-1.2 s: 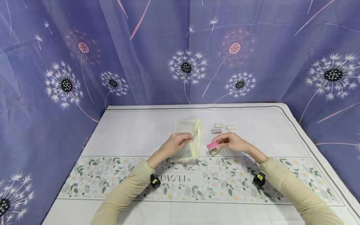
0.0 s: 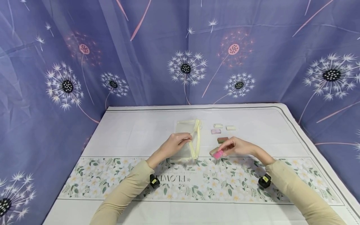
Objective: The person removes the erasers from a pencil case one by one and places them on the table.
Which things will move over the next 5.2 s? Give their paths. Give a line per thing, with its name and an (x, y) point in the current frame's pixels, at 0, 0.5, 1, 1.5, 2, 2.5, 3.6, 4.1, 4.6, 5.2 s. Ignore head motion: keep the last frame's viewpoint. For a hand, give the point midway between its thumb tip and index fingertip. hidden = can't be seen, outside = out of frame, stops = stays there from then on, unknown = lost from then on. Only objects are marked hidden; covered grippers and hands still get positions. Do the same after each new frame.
right hand: (223, 154) (225, 155) (224, 153) (216, 145) (214, 143) (210, 141) (201, 140) (196, 141) (194, 144) (191, 143)

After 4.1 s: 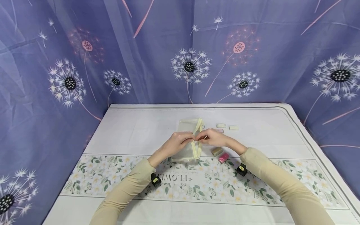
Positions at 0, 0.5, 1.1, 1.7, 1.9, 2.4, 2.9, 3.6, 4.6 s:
left hand: (196, 140) (195, 139) (193, 138) (192, 136) stops
right hand: (199, 141) (196, 144) (194, 143) (191, 144) (192, 144) (192, 145) (191, 141) (192, 143) (194, 141)

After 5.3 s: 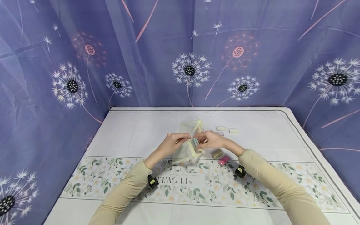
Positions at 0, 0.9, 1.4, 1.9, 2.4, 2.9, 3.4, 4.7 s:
light blue eraser: (196, 142) (198, 142) (200, 141) (202, 140) (205, 140) (207, 141) (209, 141) (214, 139)
right hand: (197, 143) (200, 142) (201, 141) (203, 141) (206, 142) (208, 142) (210, 142) (215, 141)

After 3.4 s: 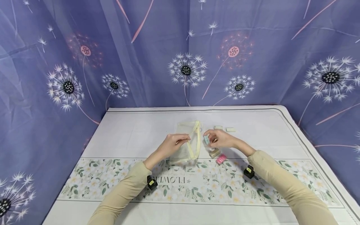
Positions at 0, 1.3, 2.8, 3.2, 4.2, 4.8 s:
light blue eraser: (206, 140) (211, 138) (217, 138) (218, 138) (223, 141) (225, 145)
right hand: (207, 141) (212, 140) (218, 139) (219, 141) (224, 143) (226, 146)

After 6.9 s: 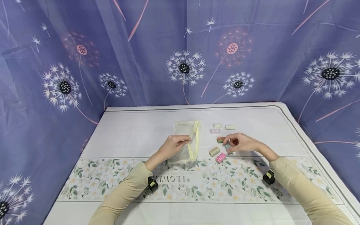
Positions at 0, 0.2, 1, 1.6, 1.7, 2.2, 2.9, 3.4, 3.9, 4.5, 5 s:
right hand: (228, 148) (226, 146) (218, 140) (214, 139) (213, 139) (207, 139) (202, 139) (195, 140) (192, 144) (189, 145) (185, 142)

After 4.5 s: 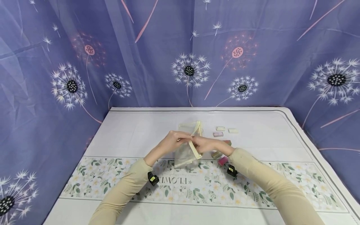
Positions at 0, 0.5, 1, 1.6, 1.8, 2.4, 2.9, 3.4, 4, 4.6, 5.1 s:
pale greenish-white eraser: hidden hidden hidden hidden hidden (195, 146) (197, 143) (202, 141) (207, 138) (212, 137) (214, 137)
right hand: (192, 147) (188, 144) (189, 145) (191, 147) (192, 147) (196, 147) (199, 145) (204, 142) (209, 139) (213, 137) (215, 137)

